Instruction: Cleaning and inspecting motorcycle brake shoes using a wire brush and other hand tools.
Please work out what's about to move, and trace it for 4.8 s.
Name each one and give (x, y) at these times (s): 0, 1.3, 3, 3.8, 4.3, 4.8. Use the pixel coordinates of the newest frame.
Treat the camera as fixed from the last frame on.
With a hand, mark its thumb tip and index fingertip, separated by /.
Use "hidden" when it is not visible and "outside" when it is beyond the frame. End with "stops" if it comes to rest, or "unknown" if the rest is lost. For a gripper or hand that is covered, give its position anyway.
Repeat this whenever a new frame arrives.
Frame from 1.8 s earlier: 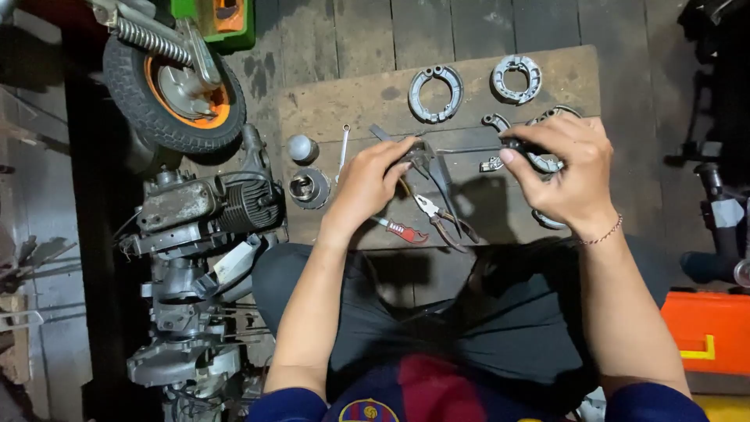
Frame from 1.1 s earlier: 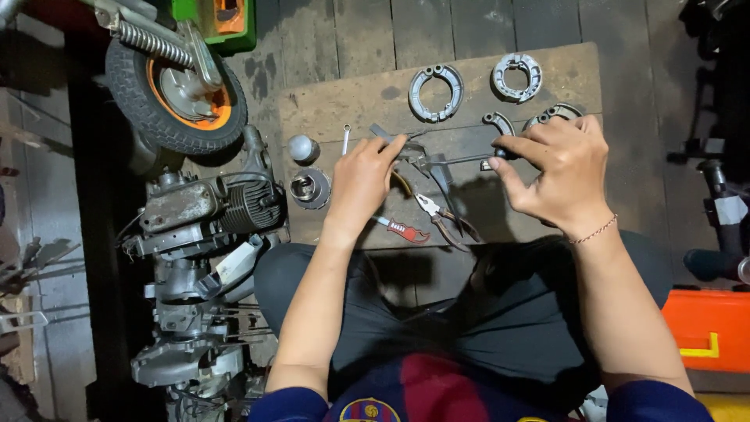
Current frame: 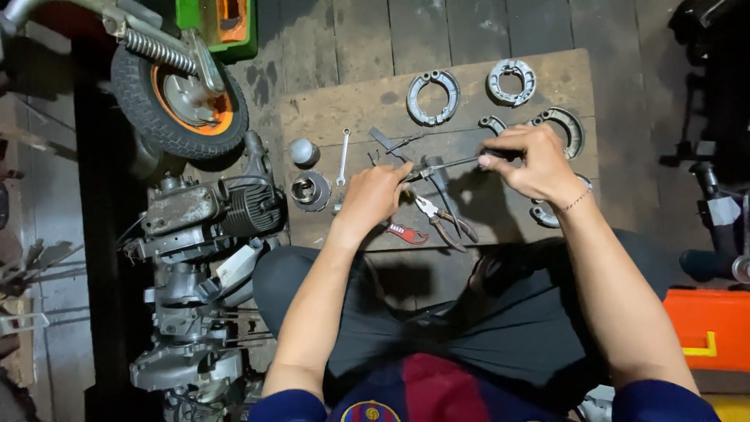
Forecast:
metal file with black handle: (476, 158) (467, 161) (462, 165) (456, 158) (454, 157) (448, 168)
small metal clip: (424, 172) (426, 176) (427, 179) (429, 169) (429, 166) (440, 170)
right hand: (487, 161)/(481, 148) (478, 163)/(473, 153) (474, 167)/(473, 156) (468, 159)/(469, 148) (465, 156)/(470, 149) (455, 167)/(454, 159)

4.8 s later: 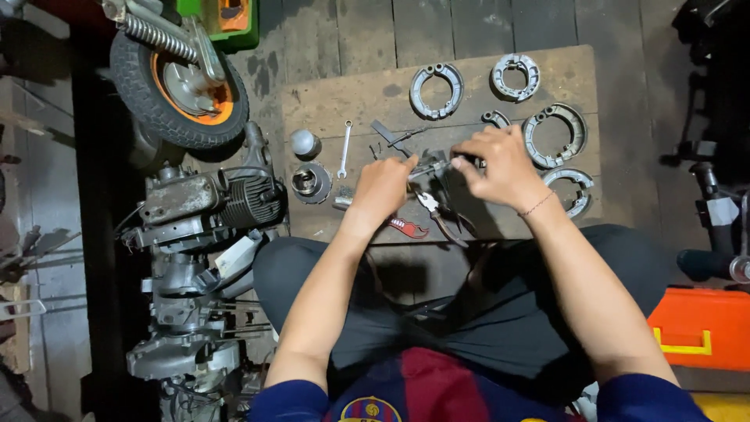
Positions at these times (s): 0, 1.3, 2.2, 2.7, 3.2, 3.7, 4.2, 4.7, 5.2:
metal file with black handle: (448, 165) (449, 159) (465, 151) (489, 144) (475, 139) (479, 143) (452, 168) stops
left hand: (401, 180)/(413, 162) (441, 174)/(418, 165) (437, 171)/(418, 165) (437, 170)/(419, 164) (436, 169)/(415, 150) (434, 164)/(408, 143) (432, 170)/(408, 150) (431, 169)/(410, 154) (432, 171)/(411, 159)
right hand: (455, 164)/(454, 157) (455, 162)/(452, 151) (474, 158)/(475, 144) (505, 151)/(506, 136) (446, 164)/(464, 155) (450, 163)/(462, 145) (440, 167)/(448, 156) (439, 164)/(451, 158) (442, 166)/(455, 159)

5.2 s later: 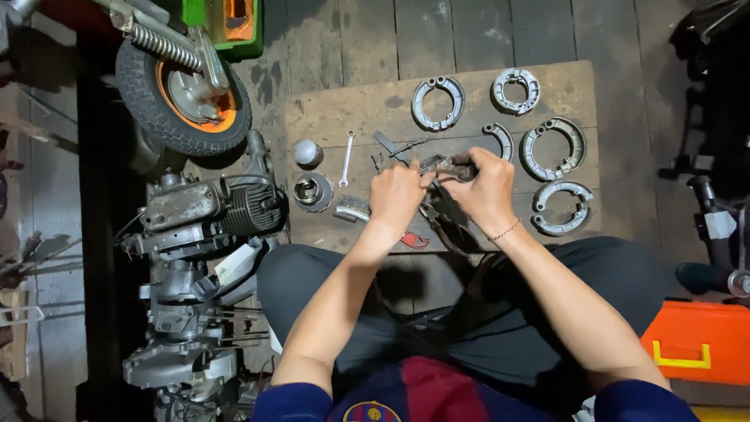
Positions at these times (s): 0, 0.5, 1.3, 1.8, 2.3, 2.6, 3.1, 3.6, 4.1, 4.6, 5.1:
metal file with black handle: (455, 170) (454, 172) (489, 154) (482, 162) (471, 171) (470, 174) (463, 179) (462, 174) (467, 167) (467, 147) (471, 131)
metal locking pliers: (423, 166) (422, 169) (424, 168) (426, 172) (429, 180) (432, 181) (430, 184) (432, 182) (432, 175) (431, 155) (435, 140)
small metal clip: hidden hidden (443, 165) (446, 168) (449, 176) (454, 180) (453, 182) (453, 178) (457, 170) (456, 150) (462, 134)
left hand: (433, 176)/(412, 165) (431, 177)/(412, 167) (442, 170)/(424, 161) (446, 177)/(426, 164) (446, 184)/(429, 168) (448, 190)/(433, 172) (445, 191)/(430, 174) (450, 189)/(434, 175) (449, 181)/(436, 169) (452, 162)/(435, 151) (457, 147)/(438, 140)
right hand: (443, 171)/(456, 164) (444, 174)/(455, 160) (496, 145)/(514, 153) (486, 151)/(506, 156) (481, 150)/(493, 164) (484, 154)/(494, 166) (480, 154)/(486, 164) (474, 156)/(481, 164) (477, 152)/(486, 171) (470, 134)/(486, 152) (473, 114)/(485, 131)

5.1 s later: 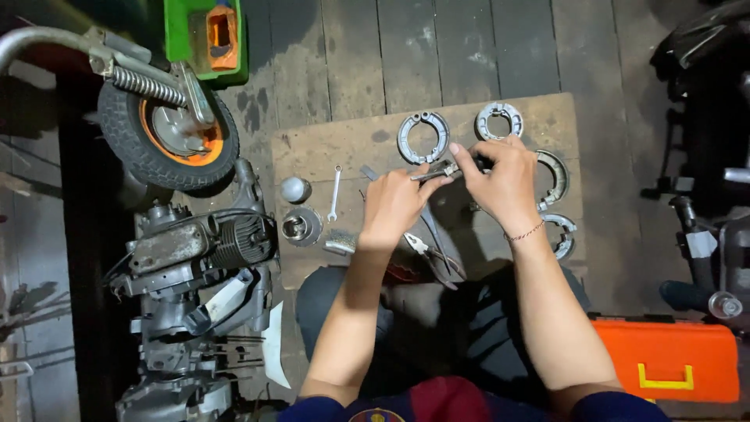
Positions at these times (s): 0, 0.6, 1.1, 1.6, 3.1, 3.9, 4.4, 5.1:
metal file with black handle: (458, 166) (462, 175) (465, 170) (461, 167) (463, 166) (474, 164) (471, 161) (416, 190)
metal locking pliers: (424, 173) (416, 189) (422, 188) (419, 183) (421, 185) (413, 181) (391, 169) (391, 165)
small metal clip: (450, 168) (437, 182) (444, 180) (438, 175) (439, 176) (431, 175) (407, 160) (408, 154)
left hand: (445, 181)/(428, 172) (435, 194)/(420, 182) (437, 193)/(426, 174) (419, 190)/(422, 174) (424, 196)/(422, 181) (414, 191)/(413, 175) (394, 178)/(388, 165) (395, 177)/(386, 165)
right hand: (459, 150)/(471, 166) (468, 152)/(482, 167) (465, 150)/(476, 158) (465, 148)/(473, 161) (467, 154)/(467, 166) (482, 136)/(486, 159) (474, 181)/(480, 160) (418, 200)/(425, 192)

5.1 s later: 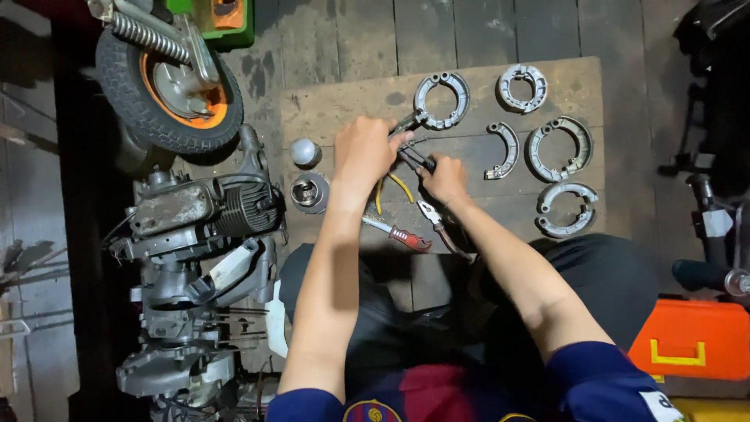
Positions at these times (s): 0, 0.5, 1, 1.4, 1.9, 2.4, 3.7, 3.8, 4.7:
metal file with black handle: (421, 161) (502, 93) (514, 99) (509, 94) (512, 96) (504, 93) stops
metal locking pliers: (402, 125) (415, 151) (421, 188) (417, 191) (417, 188) (413, 182) stops
small metal clip: (421, 116) (475, 97) (479, 115) (473, 119) (479, 118) (477, 110) (460, 117) stops
left hand: (406, 140)/(396, 127) (406, 170)/(394, 167) (406, 195)/(400, 196) (401, 192)/(399, 194) (404, 188)/(402, 173) (449, 121)/(455, 90) (465, 131)/(456, 101) (465, 132)/(455, 101) (451, 118)/(449, 106)
right hand: (423, 170)/(430, 162) (484, 92)/(484, 96) (490, 121)/(485, 104) (484, 121)/(479, 103) (487, 123)/(484, 98) (481, 116)/(491, 99) (470, 120)/(483, 102) stops

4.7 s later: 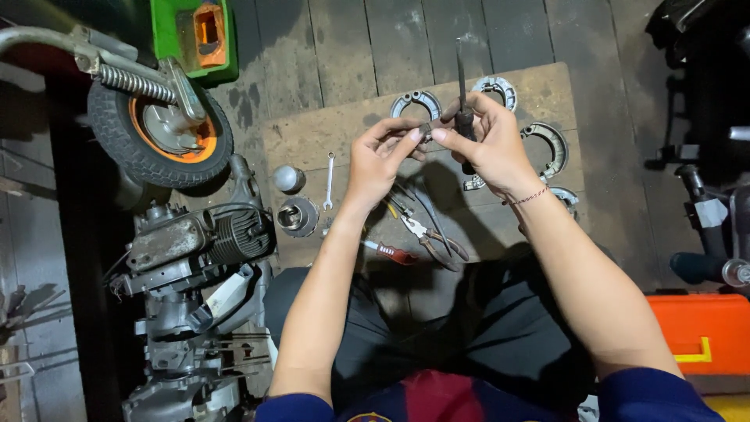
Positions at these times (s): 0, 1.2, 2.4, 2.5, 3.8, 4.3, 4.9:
metal file with black handle: (463, 108) (450, 176) hidden hidden (439, 208) stops
small metal clip: (427, 135) (386, 106) (375, 96) (378, 100) (414, 142) (414, 140) (396, 127)
short thin metal rod tool: (387, 159) (387, 159) hidden hidden (468, 131) (478, 116) (470, 93)
left hand: (417, 134)/(415, 122) (382, 114)/(382, 103) (375, 117)/(373, 89) (378, 120)/(374, 91) (422, 149)/(411, 128) (420, 146)/(409, 125) (402, 137)/(403, 119)
right hand: (436, 133)/(447, 115) (462, 197)/(466, 169) (412, 175)/(396, 158) (402, 171)/(394, 163) (470, 127)/(460, 123) (488, 109)/(479, 106) (478, 114)/(473, 95)

